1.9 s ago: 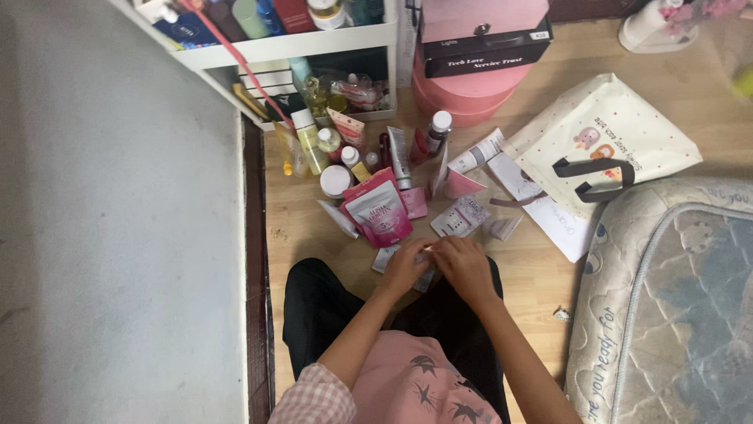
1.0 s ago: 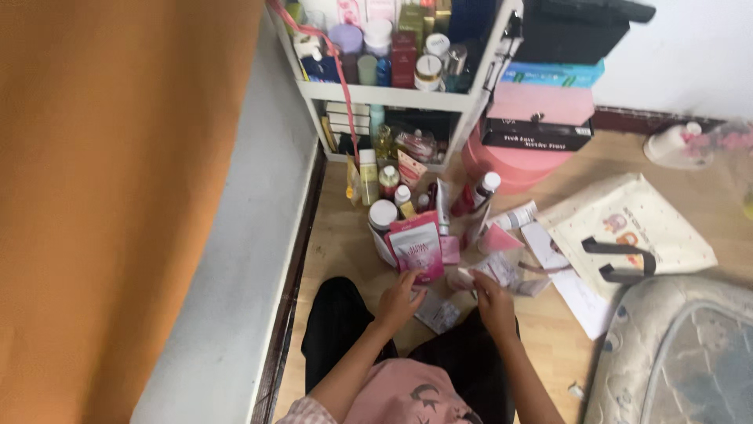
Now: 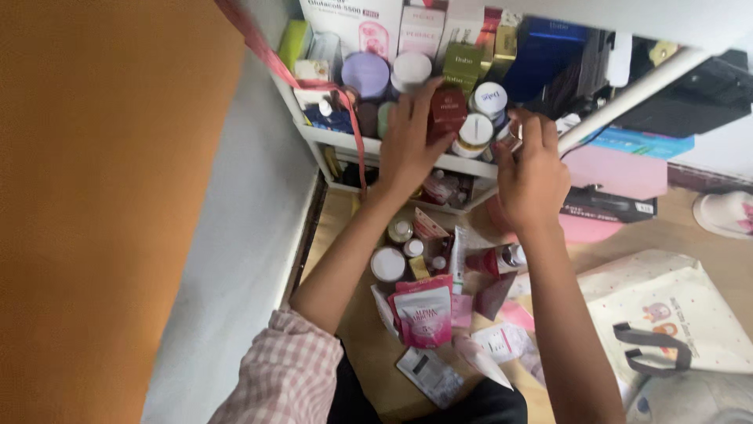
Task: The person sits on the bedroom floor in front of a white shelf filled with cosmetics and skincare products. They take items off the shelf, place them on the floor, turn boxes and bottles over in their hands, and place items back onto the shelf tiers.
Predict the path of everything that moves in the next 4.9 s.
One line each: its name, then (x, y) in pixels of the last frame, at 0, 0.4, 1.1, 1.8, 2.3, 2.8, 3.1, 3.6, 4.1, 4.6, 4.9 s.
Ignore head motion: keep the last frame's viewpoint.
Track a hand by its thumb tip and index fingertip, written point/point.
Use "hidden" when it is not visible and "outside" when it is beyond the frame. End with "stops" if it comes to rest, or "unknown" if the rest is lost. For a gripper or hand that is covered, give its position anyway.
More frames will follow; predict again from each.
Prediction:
dark red box: (446, 111) (441, 98) (322, 274) (346, 288) (342, 288) (337, 289) (335, 289) (342, 296) (342, 294) (345, 299) (343, 300)
clear bottle with silver cap: (509, 137) (519, 144) (357, 289) (360, 287) (417, 254) (394, 293) (365, 311) (370, 326) (359, 322) (359, 337) (359, 337)
left hand: (451, 139)/(434, 80) (452, 115)/(437, 66) (336, 277)/(319, 257) (353, 299)/(345, 277) (362, 297)/(344, 259) (382, 299)/(378, 250) (362, 322)/(358, 295) (349, 312)/(340, 279) (347, 304)/(344, 282) (345, 310)/(343, 285) (370, 270)/(353, 238)
right hand: (496, 150)/(513, 117) (526, 148)/(553, 116) (369, 292)/(366, 275) (364, 297)/(370, 283) (419, 260)/(447, 233) (395, 298)/(409, 275) (370, 318)/(376, 302) (370, 335)/(377, 316) (363, 322)/(365, 286) (399, 254)/(411, 225) (512, 164)/(555, 124)

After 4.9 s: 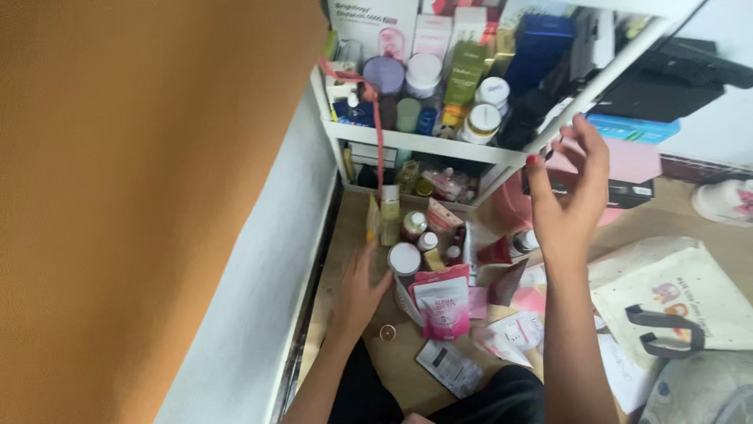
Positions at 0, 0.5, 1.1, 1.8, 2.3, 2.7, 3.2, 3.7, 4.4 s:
white jar with gold band: (482, 121) (473, 120) (378, 245) hidden hidden hidden hidden hidden hidden
small white Dubs jar: hidden hidden (468, 136) (468, 136) (468, 136) (463, 134) (441, 149) (368, 271) (371, 279)
left hand: (390, 272)/(374, 241) (457, 129)/(458, 103) (372, 241)/(376, 226) (366, 287)/(368, 275) (440, 178)/(434, 158) (447, 142)/(444, 148) (429, 155)/(423, 139) (366, 268)/(364, 263) (367, 274)/(361, 273)
right hand: (528, 166)/(567, 128) (466, 134)/(483, 106) (380, 254)/(382, 225) (370, 284)/(369, 269) (468, 172)/(476, 154) (461, 138)/(469, 147) (444, 163)/(455, 144) (369, 271)/(375, 270) (373, 272)/(380, 273)

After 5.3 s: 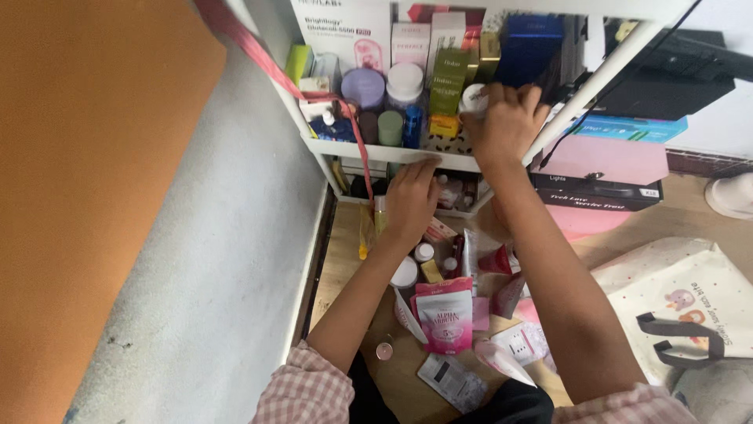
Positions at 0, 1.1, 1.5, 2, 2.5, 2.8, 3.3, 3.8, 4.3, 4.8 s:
small white Dubs jar: (475, 99) (374, 269) (366, 287) (376, 289) (374, 288) stops
olive green box: (447, 80) (447, 80) (447, 80) (447, 80) (447, 80) (451, 62) (435, 93) (327, 264) (344, 277) hidden
left hand: (431, 178)/(437, 159) (377, 277)/(377, 281) (369, 298)/(364, 298) (377, 298)/(370, 298) (410, 205)/(396, 190) (469, 78)/(434, 54) (448, 120)/(414, 89) (348, 274)/(319, 263) (344, 288)/(333, 275) (360, 255)/(351, 250)
right hand: (464, 119)/(486, 96) (377, 283)/(383, 267) (369, 303)/(375, 285) (377, 304)/(385, 278) (441, 171)/(482, 121) (465, 74)/(471, 57) (442, 128)/(460, 91) (350, 273)/(343, 249) (362, 288)/(357, 268) (367, 265)/(365, 256)

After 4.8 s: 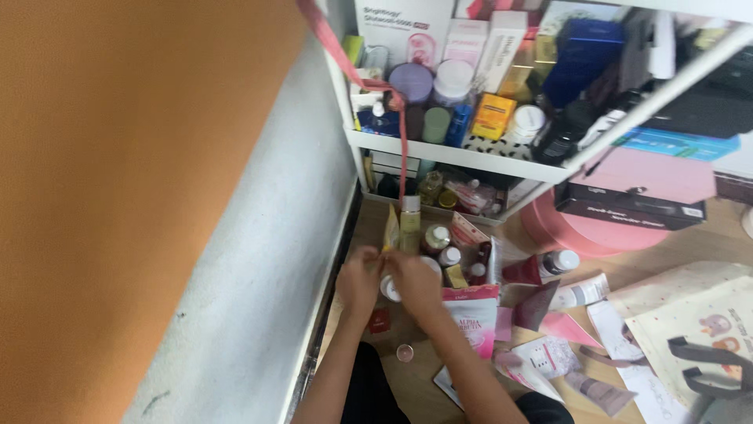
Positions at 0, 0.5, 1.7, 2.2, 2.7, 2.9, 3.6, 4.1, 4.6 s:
orange-yellow box: (493, 117) (499, 128) (474, 176) (364, 263) (364, 259) (359, 264) stops
slim blue bottle: (460, 124) (460, 124) (460, 124) (460, 124) (460, 124) (460, 124) (458, 155) (457, 179) (414, 231)
left hand: (382, 256)/(373, 251) (478, 131)/(485, 109) (455, 193)/(471, 142) (361, 298)/(341, 267) (358, 306)/(340, 279) (378, 292)/(365, 265) (445, 130)/(450, 107) (445, 189)/(451, 170) (359, 299)/(356, 288)
right hand: (389, 267)/(387, 258) (495, 140)/(502, 110) (473, 201)/(498, 156) (378, 267)/(381, 243) (375, 272)/(377, 240) (391, 267)/(390, 249) (450, 138)/(456, 100) (451, 190)/(464, 159) (373, 297)/(370, 281)

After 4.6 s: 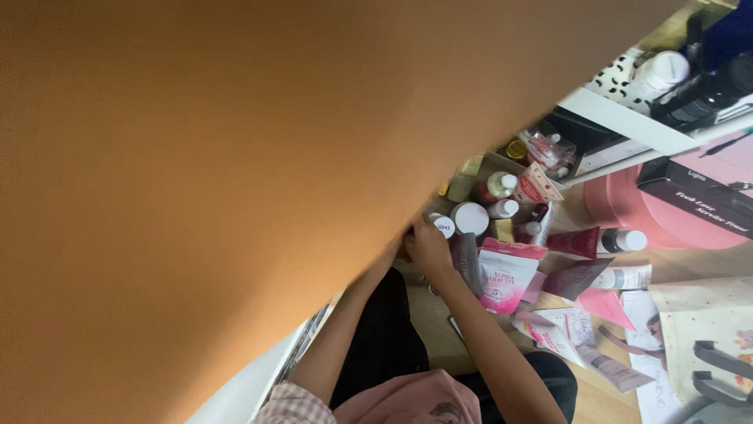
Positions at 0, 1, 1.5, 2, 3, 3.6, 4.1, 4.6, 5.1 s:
slim blue bottle: (499, 177) (400, 238) (400, 238) (400, 238) (400, 238) (400, 238) (400, 238) hidden hidden
sage green cylindrical container: (567, 46) (567, 46) (564, 51) (560, 57) hidden hidden hidden hidden (369, 246)
dark brown cylindrical container: (546, 38) (546, 38) (546, 38) (546, 38) (546, 38) (546, 38) (532, 80) (518, 123) (389, 217)
left hand: (394, 232)/(393, 221) (394, 216)/(392, 210) (536, 64)/(553, 24) (522, 69)/(562, 18) (371, 251)/(366, 231) (470, 167)/(480, 133) (513, 65)/(525, 42) (481, 131)/(510, 108) (357, 243)/(364, 227)
right hand: (407, 234)/(409, 218) (433, 224)/(433, 214) (541, 70)/(556, 26) (532, 83)/(573, 36) (374, 251)/(374, 239) (473, 164)/(479, 144) (515, 66)/(530, 25) (501, 135)/(528, 104) (397, 224)/(398, 208)

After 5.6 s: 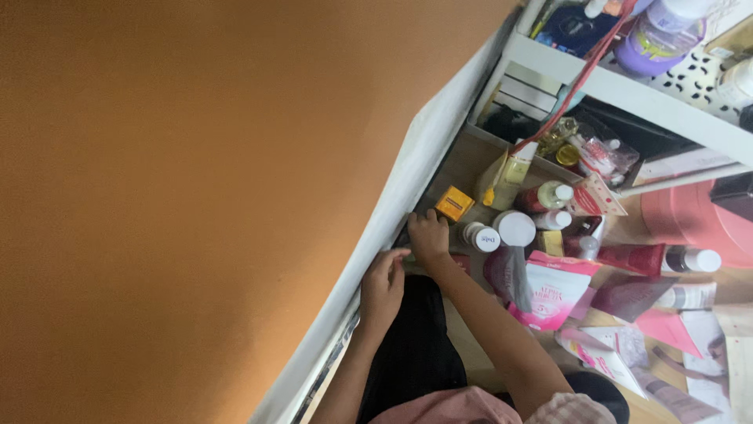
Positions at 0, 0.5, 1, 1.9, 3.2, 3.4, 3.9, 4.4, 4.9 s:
dark brown cylindrical container: (421, 228) (414, 235) hidden hidden hidden hidden hidden hidden (424, 209)
translucent jar with white lid: (679, 9) (679, 9) (679, 9) (500, 234) stops
round clear plastic case: (659, 35) (659, 35) (659, 35) (659, 35) (659, 35) (659, 35) (663, 25) (712, 116) (493, 320)
left hand: (401, 262)/(406, 252) (402, 236)/(405, 227) (598, 92)/(614, 63) (464, 256)/(458, 223) (489, 233)/(491, 202) (589, 152)/(607, 116) (642, 35)/(624, 25) (659, 95)/(663, 59) (493, 302)/(494, 289)
right hand: (414, 227)/(415, 224) (419, 235)/(422, 229) (648, 55)/(705, 11) (476, 247)/(506, 215) (522, 223)/(575, 168) (656, 159)/(711, 91) (649, 25)/(668, 17) (714, 128)/outside (499, 313)/(513, 299)

